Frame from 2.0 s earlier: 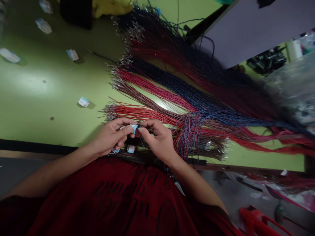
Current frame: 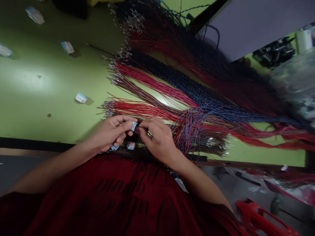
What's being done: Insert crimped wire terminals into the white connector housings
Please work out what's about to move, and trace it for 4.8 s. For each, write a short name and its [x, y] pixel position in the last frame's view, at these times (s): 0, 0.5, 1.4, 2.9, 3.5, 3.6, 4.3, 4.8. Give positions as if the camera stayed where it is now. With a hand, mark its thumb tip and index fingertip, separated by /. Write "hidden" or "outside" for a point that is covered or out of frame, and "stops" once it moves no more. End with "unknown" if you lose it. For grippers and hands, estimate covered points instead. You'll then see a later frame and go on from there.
white and blue connector housing: hidden hidden hidden [115, 139] [126, 142] [127, 142] [127, 146] [128, 147]
handful of white and blue connector housings: [115, 147] [115, 146] [115, 147] [104, 162] [107, 168] [108, 169] [108, 171] [109, 172]
dark gray crimped wire: hidden hidden hidden [122, 206] [136, 145] [137, 145] [135, 150] [134, 149]
left hand: [139, 123]/[136, 122] [139, 124]/[136, 122] [138, 123]/[136, 122] [113, 130]/[117, 136] [127, 147]/[128, 135] [128, 148]/[129, 134] [129, 148]/[129, 139] [133, 148]/[130, 143]
right hand: [141, 126]/[137, 130] [139, 126]/[135, 128] [139, 127]/[137, 131] [129, 199]/[128, 204] [141, 146]/[137, 147] [141, 146]/[137, 147] [139, 151]/[136, 153] [138, 150]/[134, 152]

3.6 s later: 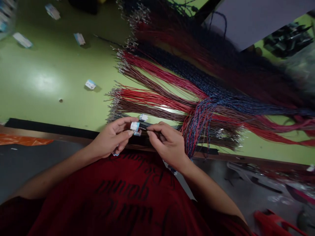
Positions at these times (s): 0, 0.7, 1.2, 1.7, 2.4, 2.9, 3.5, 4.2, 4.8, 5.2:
white and blue connector housing: [135, 127] [135, 130] [136, 131] [136, 130] [136, 135] [135, 137] [131, 126] [131, 126] [133, 126] [135, 127]
handful of white and blue connector housings: [116, 151] [117, 153] [117, 154] [118, 154] [117, 159] [110, 159] [111, 150] [112, 150] [114, 151] hidden
dark gray crimped wire: [145, 129] [143, 134] [142, 134] [142, 134] [141, 137] [146, 145] hidden hidden hidden hidden
dark gray crimped wire: hidden hidden hidden hidden hidden [150, 127] [143, 126] [140, 130] stops
left hand: [136, 131]/[137, 121] [138, 130]/[137, 125] [142, 130]/[138, 129] [140, 129]/[137, 127] [141, 135]/[137, 131] [133, 136]/[135, 135] [132, 125]/[132, 122] [133, 127]/[134, 121] [135, 127]/[134, 123] [139, 129]/[136, 123]
right hand: [150, 130]/[145, 131] [148, 135]/[144, 137] [146, 135]/[143, 137] [146, 135]/[142, 138] [141, 138]/[138, 143] [154, 126]/[151, 129] [146, 126]/[145, 129] [144, 129]/[143, 136] stops

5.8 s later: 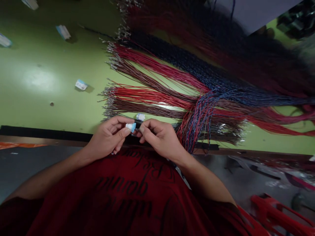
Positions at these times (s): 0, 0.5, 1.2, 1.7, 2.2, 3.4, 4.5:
white and blue connector housing: [131, 127] [130, 126] [132, 129] [134, 128] [130, 123] [131, 118] [134, 121]
handful of white and blue connector housings: hidden hidden hidden hidden [112, 149] [113, 140] [119, 145]
dark gray crimped wire: [138, 129] [138, 128] [138, 130] [140, 129] [146, 129] hidden hidden
brown crimped wire: hidden hidden hidden hidden [157, 112] [139, 120] [140, 122]
left hand: [132, 128]/[131, 123] [132, 128]/[132, 121] [136, 131]/[133, 125] [139, 129]/[135, 123] [132, 123]/[131, 120] [133, 116]/[131, 115] [141, 124]/[136, 118]
right hand: [141, 128]/[142, 135] [140, 128]/[141, 135] [139, 130]/[140, 134] [140, 130]/[140, 135] [160, 113]/[154, 115] [142, 119]/[139, 125] [142, 123]/[140, 129]

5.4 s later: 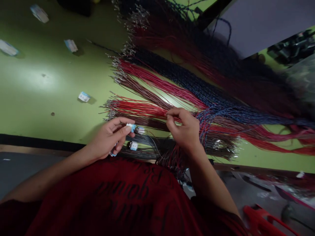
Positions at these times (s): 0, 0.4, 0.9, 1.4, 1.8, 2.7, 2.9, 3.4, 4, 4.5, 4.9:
white and blue connector housing: [131, 128] [133, 127] [132, 125] [132, 126] [133, 127] [137, 127] [135, 121] [134, 122] [135, 121] [134, 120] [135, 123]
handful of white and blue connector housings: [113, 153] [116, 152] [115, 148] [117, 151] [117, 152] [120, 151] [118, 145] [117, 146] [118, 145] [118, 143] [120, 146]
red crimped wire: [166, 116] [146, 126] [141, 128] [139, 128] [140, 129] [142, 129] [147, 127] hidden hidden hidden hidden
reddish-brown crimped wire: hidden hidden hidden hidden hidden hidden [161, 103] [180, 107] [145, 118] [142, 121] [141, 124]
left hand: [135, 127]/[133, 123] [136, 126]/[134, 123] [135, 125]/[132, 121] [137, 125]/[132, 122] [139, 127]/[134, 123] [144, 128]/[138, 123] [139, 121]/[136, 118] [136, 120]/[134, 118] [136, 120]/[135, 117] [135, 120]/[136, 115] [139, 125]/[137, 120]
right hand: [167, 115]/[165, 116] [145, 121]/[143, 123] [145, 126]/[141, 129] [143, 128]/[140, 132] [144, 129]/[142, 134] [144, 128]/[142, 133] [162, 104]/[159, 107] [185, 105]/[184, 105] [145, 117]/[142, 120] [145, 121]/[143, 126] [143, 123]/[143, 129]

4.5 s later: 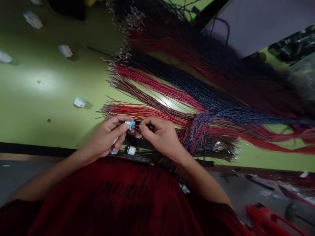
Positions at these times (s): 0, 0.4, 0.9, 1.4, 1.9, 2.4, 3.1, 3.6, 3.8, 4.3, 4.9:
handful of white and blue connector housings: [114, 148] [116, 152] [117, 154] [117, 152] [116, 150] [116, 150] [116, 149] [115, 147] [114, 146] [115, 146] [116, 149]
reddish-brown crimped wire: [138, 126] [138, 128] [139, 130] [138, 129] [144, 135] hidden hidden hidden hidden hidden hidden
dark red crimped wire: hidden hidden hidden hidden [167, 104] [164, 96] [138, 123] [140, 120] [139, 123] stops
left hand: [131, 124]/[133, 119] [135, 130]/[134, 124] [137, 130]/[135, 125] [137, 128]/[136, 125] [133, 123]/[132, 120] [133, 123]/[132, 120] [135, 124]/[133, 121] [132, 121]/[132, 119] [132, 121]/[132, 119] [133, 121]/[133, 119] [134, 124]/[133, 121]
right hand: [142, 125]/[140, 131] [140, 127]/[140, 134] [140, 128]/[140, 134] [139, 128]/[140, 133] [169, 104]/[167, 107] [166, 96]/[163, 98] [142, 120]/[141, 122] [144, 120]/[142, 123] [143, 121]/[140, 127] [142, 123]/[139, 128] [140, 125]/[138, 130]

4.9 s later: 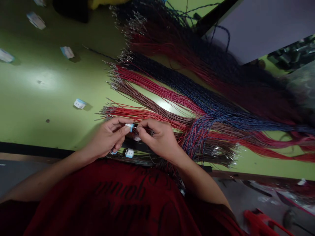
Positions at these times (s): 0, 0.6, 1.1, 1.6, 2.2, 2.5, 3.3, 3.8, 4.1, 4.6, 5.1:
white and blue connector housing: [129, 127] [130, 129] [130, 127] [128, 130] [130, 131] [130, 135] [130, 136] [130, 135] [131, 134] stops
dark red crimped wire: [136, 128] [135, 128] [144, 139] hidden hidden hidden hidden hidden hidden hidden hidden
blue and black twisted wire: hidden hidden [176, 81] [134, 125] [139, 126] [139, 127] [142, 127] [140, 131] [137, 134] [141, 133] [141, 133]
left hand: [133, 127]/[132, 124] [135, 128]/[132, 126] [132, 124]/[131, 123] [132, 126]/[130, 125] [131, 124]/[133, 128] [131, 127]/[134, 129] [134, 126]/[136, 132] [132, 131]/[134, 134] [132, 134]/[137, 135] [132, 130]/[131, 127] [135, 132]/[133, 128]
right hand: [139, 128]/[137, 134] [136, 129]/[135, 134] [179, 82]/[175, 81] [146, 122]/[142, 125] [142, 127]/[140, 129] [143, 128]/[142, 134] [147, 129]/[142, 131] [143, 132]/[144, 133] [138, 134]/[141, 138] [145, 134]/[144, 138] [143, 134]/[141, 138]

